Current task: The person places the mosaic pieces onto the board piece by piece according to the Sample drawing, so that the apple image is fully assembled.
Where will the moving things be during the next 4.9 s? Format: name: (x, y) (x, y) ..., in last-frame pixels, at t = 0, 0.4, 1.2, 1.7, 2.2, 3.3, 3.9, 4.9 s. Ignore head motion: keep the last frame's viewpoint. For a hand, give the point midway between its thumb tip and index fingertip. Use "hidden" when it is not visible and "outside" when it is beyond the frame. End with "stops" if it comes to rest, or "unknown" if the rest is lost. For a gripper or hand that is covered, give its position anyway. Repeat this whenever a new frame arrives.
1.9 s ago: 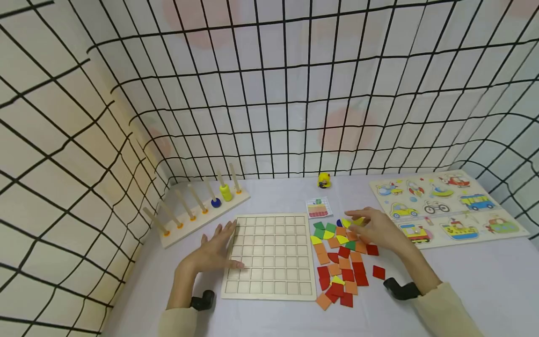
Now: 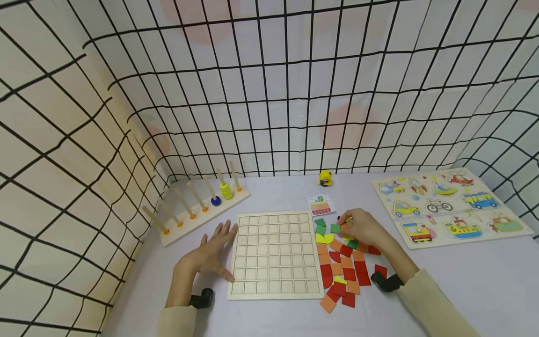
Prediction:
green square tile: (335, 228) (314, 223) (285, 219) stops
green quarter-circle tile: (320, 223) hidden hidden hidden hidden (328, 226) (332, 229) (286, 219)
right hand: (340, 228) (319, 221) (290, 219) (288, 218) (315, 216) (333, 226) (333, 229) (290, 219)

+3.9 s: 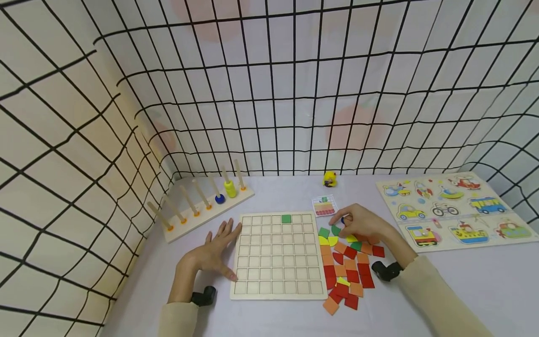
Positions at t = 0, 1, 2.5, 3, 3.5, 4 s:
green quarter-circle tile: (335, 230) (289, 218) (276, 220) stops
right hand: (337, 230) (293, 219) (280, 218) (312, 215) (328, 233) (330, 228)

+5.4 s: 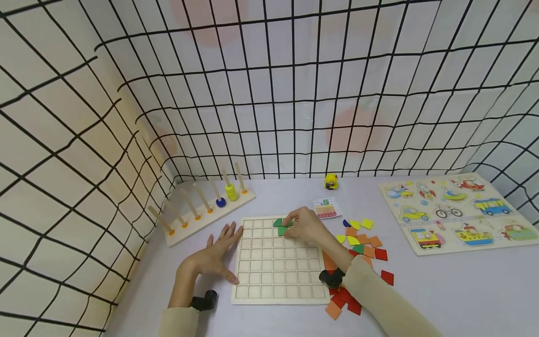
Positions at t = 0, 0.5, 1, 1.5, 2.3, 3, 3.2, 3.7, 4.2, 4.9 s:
right hand: (287, 231) (285, 231) (282, 232) (314, 222) (361, 249) (358, 253) (359, 251) stops

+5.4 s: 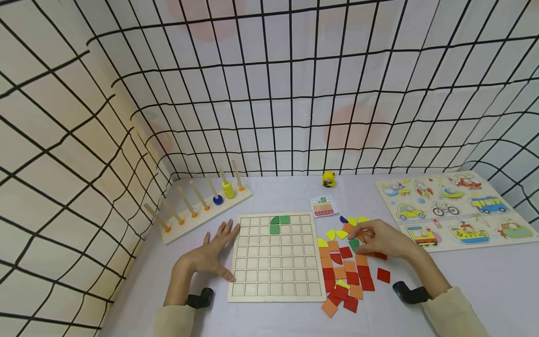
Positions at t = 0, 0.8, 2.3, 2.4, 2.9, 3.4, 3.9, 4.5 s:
green quarter-circle tile: (355, 244) (314, 234) (285, 229) stops
right hand: (354, 246) (315, 234) (300, 222) (314, 220) (350, 220) (347, 221) (343, 223) (338, 225)

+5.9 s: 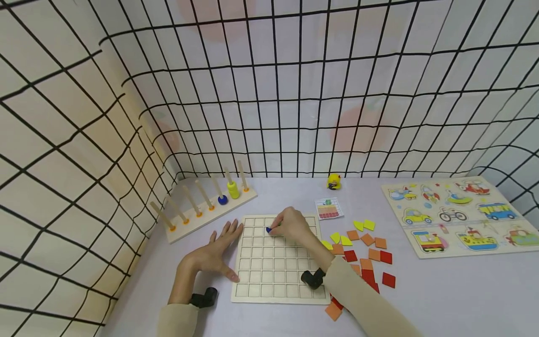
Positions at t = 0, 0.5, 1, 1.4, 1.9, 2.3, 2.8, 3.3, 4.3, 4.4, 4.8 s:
right hand: (274, 232) (273, 234) (273, 235) (273, 234) (278, 232) (316, 228) (363, 226) (374, 226) (359, 227) (359, 229) (361, 232)

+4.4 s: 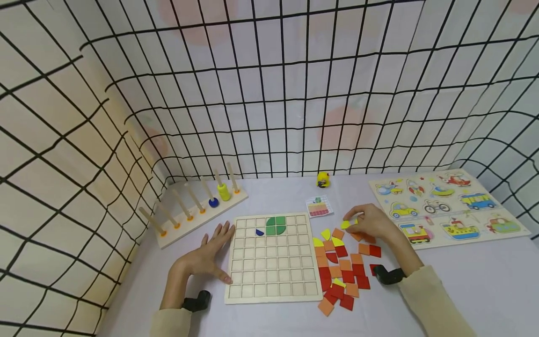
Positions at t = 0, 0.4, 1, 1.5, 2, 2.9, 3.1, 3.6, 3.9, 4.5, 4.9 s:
yellow quarter-circle tile: (345, 225) (347, 226) (312, 226) (284, 237) (285, 238) (293, 238) stops
right hand: (349, 225) (351, 228) (315, 227) (289, 241) (288, 239) (298, 239) (297, 240) (296, 239) (298, 237) (363, 221) (366, 222)

